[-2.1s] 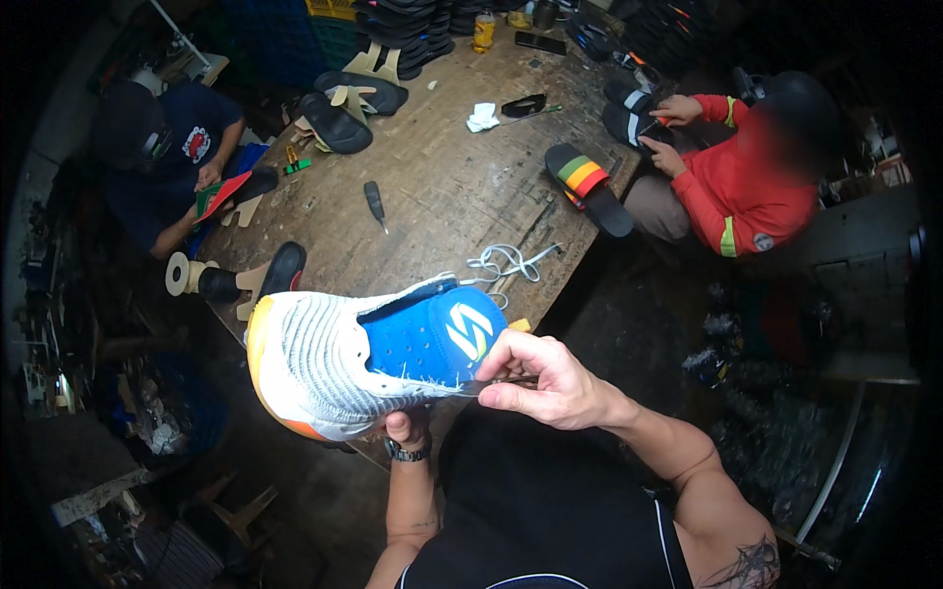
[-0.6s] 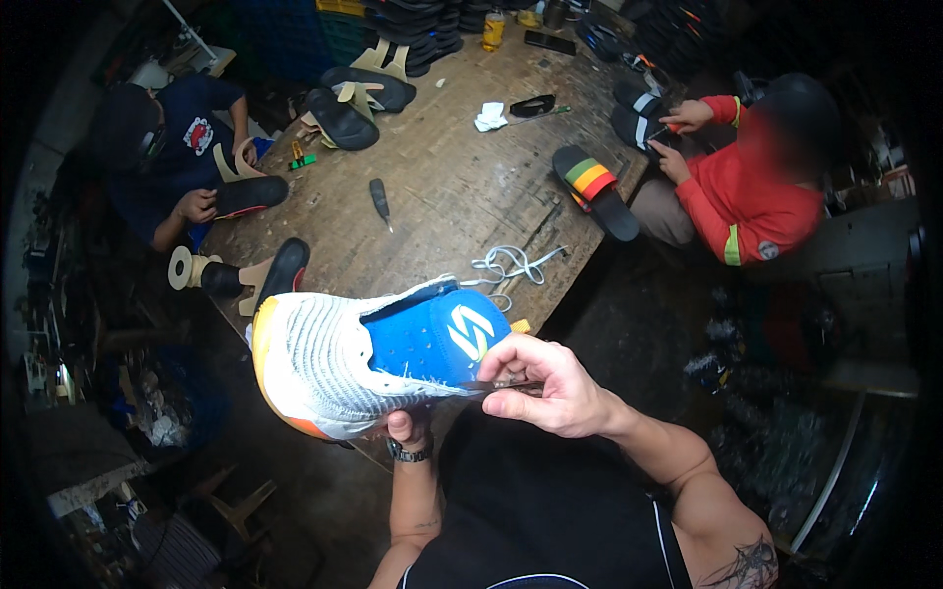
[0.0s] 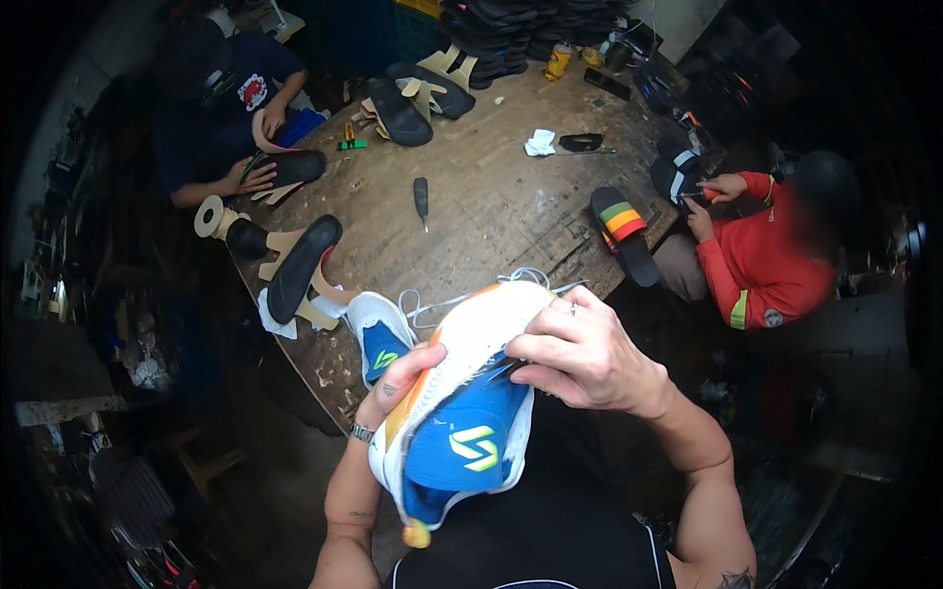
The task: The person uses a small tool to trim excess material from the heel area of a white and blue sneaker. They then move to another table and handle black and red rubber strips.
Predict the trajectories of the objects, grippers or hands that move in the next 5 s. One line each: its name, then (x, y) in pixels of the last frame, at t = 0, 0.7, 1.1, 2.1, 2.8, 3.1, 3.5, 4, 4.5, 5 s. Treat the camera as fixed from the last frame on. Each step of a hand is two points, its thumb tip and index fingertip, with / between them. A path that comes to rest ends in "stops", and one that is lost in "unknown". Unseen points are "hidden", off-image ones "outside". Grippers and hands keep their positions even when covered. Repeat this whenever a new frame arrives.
white and blue sneaker with orange sole: (460, 405) (471, 446) (473, 445) (470, 444) (470, 443) (473, 443) (469, 443) (473, 441) hidden hidden
small dark thread snips: (504, 367) (518, 365) (505, 370) (505, 365) (503, 365) (502, 365) (500, 365) (500, 359) (486, 373) (464, 377)
left hand: (438, 347)/(479, 341) (451, 375)/(511, 395) (458, 379)/(520, 395) (456, 401)/(479, 382) (459, 408)/(477, 383) (453, 408)/(474, 380) stops
right hand: (519, 382)/(518, 347) (528, 375)/(524, 350) (509, 388)/(509, 360) (509, 381)/(530, 355) (513, 379)/(523, 351) (513, 381)/(521, 351) (510, 381)/(522, 351) (507, 376)/(518, 345) (498, 388)/(495, 357) (481, 390)/(489, 360)

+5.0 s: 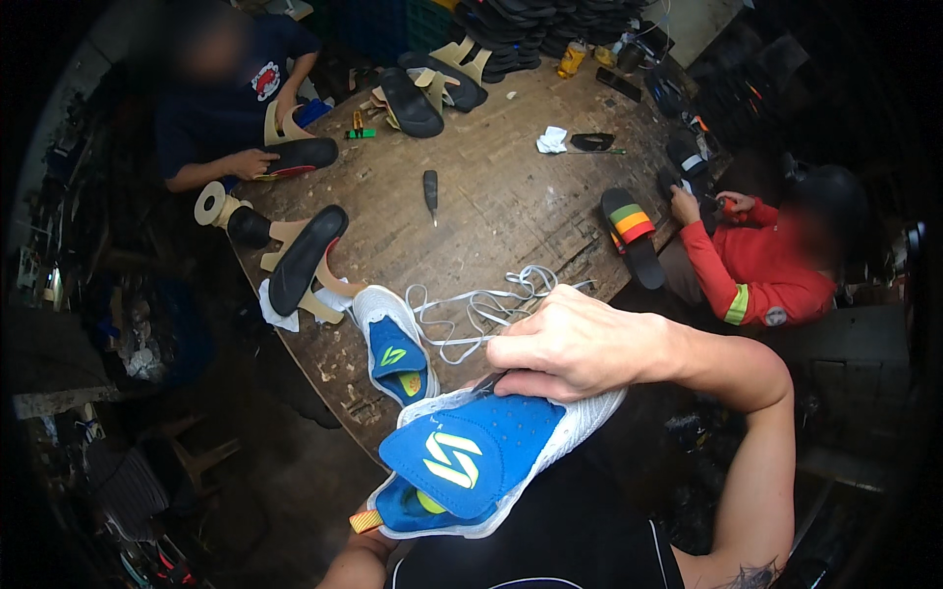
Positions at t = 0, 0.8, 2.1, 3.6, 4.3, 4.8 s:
white and blue sneaker with orange sole: hidden hidden hidden (493, 447) (495, 446) (490, 427)
small dark thread snips: (491, 381) (502, 379) (506, 380) (533, 370) (538, 365) (575, 295)
right hand: (507, 394)/(517, 365) (505, 401)/(518, 367) (501, 400)/(499, 366) (540, 390)/(551, 358) (536, 394)/(546, 364) (552, 330)/(553, 283)

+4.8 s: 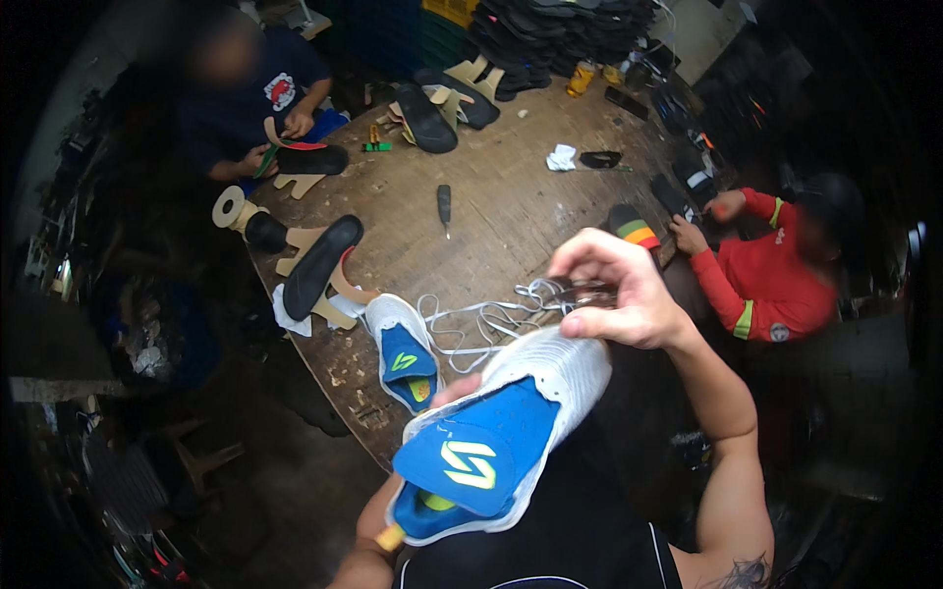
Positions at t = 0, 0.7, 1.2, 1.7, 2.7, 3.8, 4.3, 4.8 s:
white and blue sneaker with orange sole: (498, 427) (371, 179) (332, 276) (392, 432) outside outside outside hidden
small dark thread snips: (581, 294) (507, 257) (496, 262) (491, 264) hidden hidden hidden hidden
left hand: (470, 384)/(518, 381) (357, 284)/(327, 141) (349, 336)/(274, 241) (394, 447)/(353, 423) outside outside outside unknown
right hand: (559, 327)/(560, 284) (479, 243)/(444, 238) (436, 273)/(388, 250) (498, 273)/(492, 261) (375, 529)/(370, 518) (210, 573)/(209, 564) (164, 563)/(166, 561) (136, 557)/(138, 556)

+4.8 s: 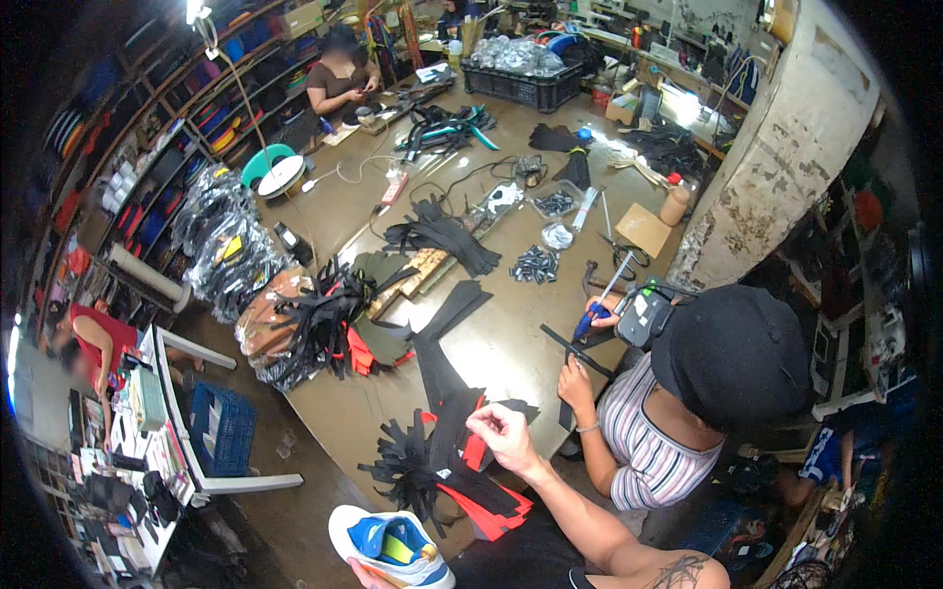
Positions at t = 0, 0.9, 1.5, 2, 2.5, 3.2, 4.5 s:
right hand: (469, 423)/(470, 421) (463, 419)/(466, 421) (458, 437)/(462, 437) (456, 441)/(460, 441) (596, 378)/(564, 382) (498, 343)/(486, 354) (407, 558)/(405, 526)

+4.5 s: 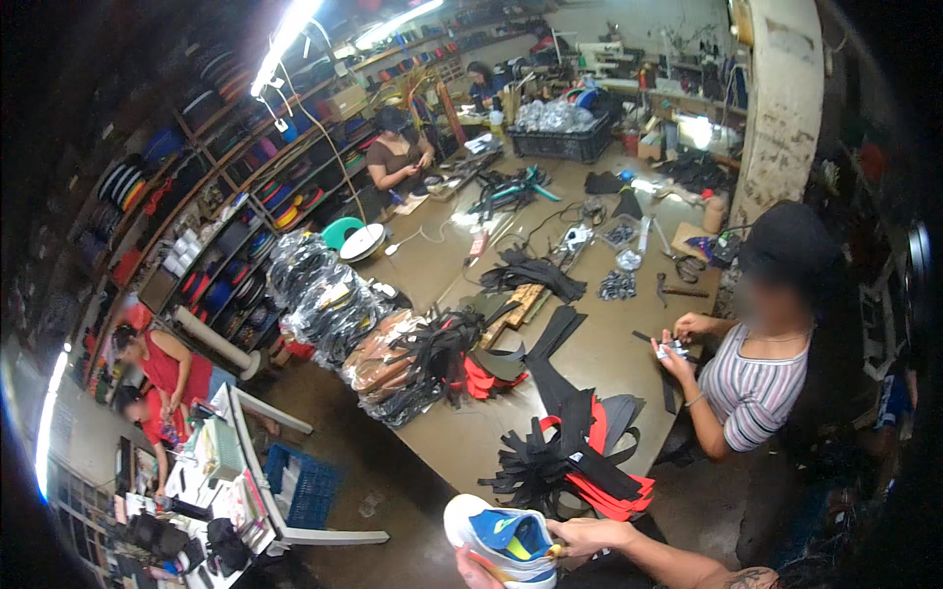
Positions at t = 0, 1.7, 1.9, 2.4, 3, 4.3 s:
white and blue sneaker with orange sole: (504, 540) (544, 396) (573, 364) stops
right hand: (550, 557)/(542, 528) (523, 437)/(540, 432) (544, 398)/(563, 395) (557, 350)/(586, 334) (553, 223)/(562, 230) (563, 263)/(566, 261)

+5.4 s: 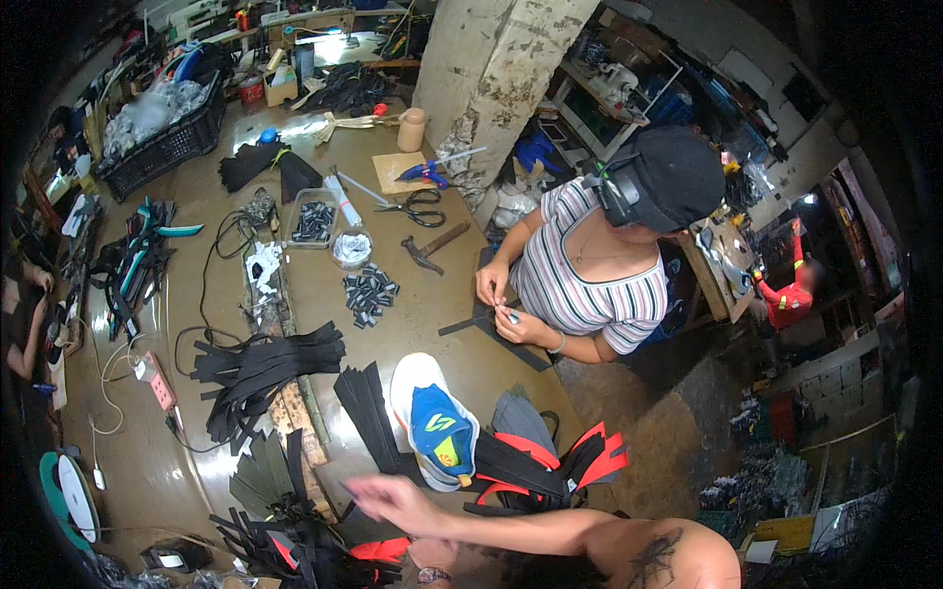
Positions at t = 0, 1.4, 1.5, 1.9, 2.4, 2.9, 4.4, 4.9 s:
small dark lighter: (348, 511) (527, 549) (526, 548) (544, 551) (489, 536) (446, 496) (448, 504) (442, 505)
black power plug with cord: (171, 424) (171, 424) (171, 424) (171, 424) (171, 424) (172, 425) (161, 400) hidden
left hand: (450, 521)/(435, 516) (443, 514)/(422, 499) (443, 513)/(422, 497) (435, 512)/(416, 498) (298, 541)/(278, 539) (201, 433)/(193, 440) (155, 396)/(148, 399) (157, 391)/(151, 390)
right hand: (363, 504)/(347, 486) (529, 556)/(518, 553) (532, 551)/(523, 551) (549, 553)/(538, 555) (493, 530)/(487, 532) (445, 501)/(447, 493) (434, 510)/(448, 500) (428, 514)/(447, 500)

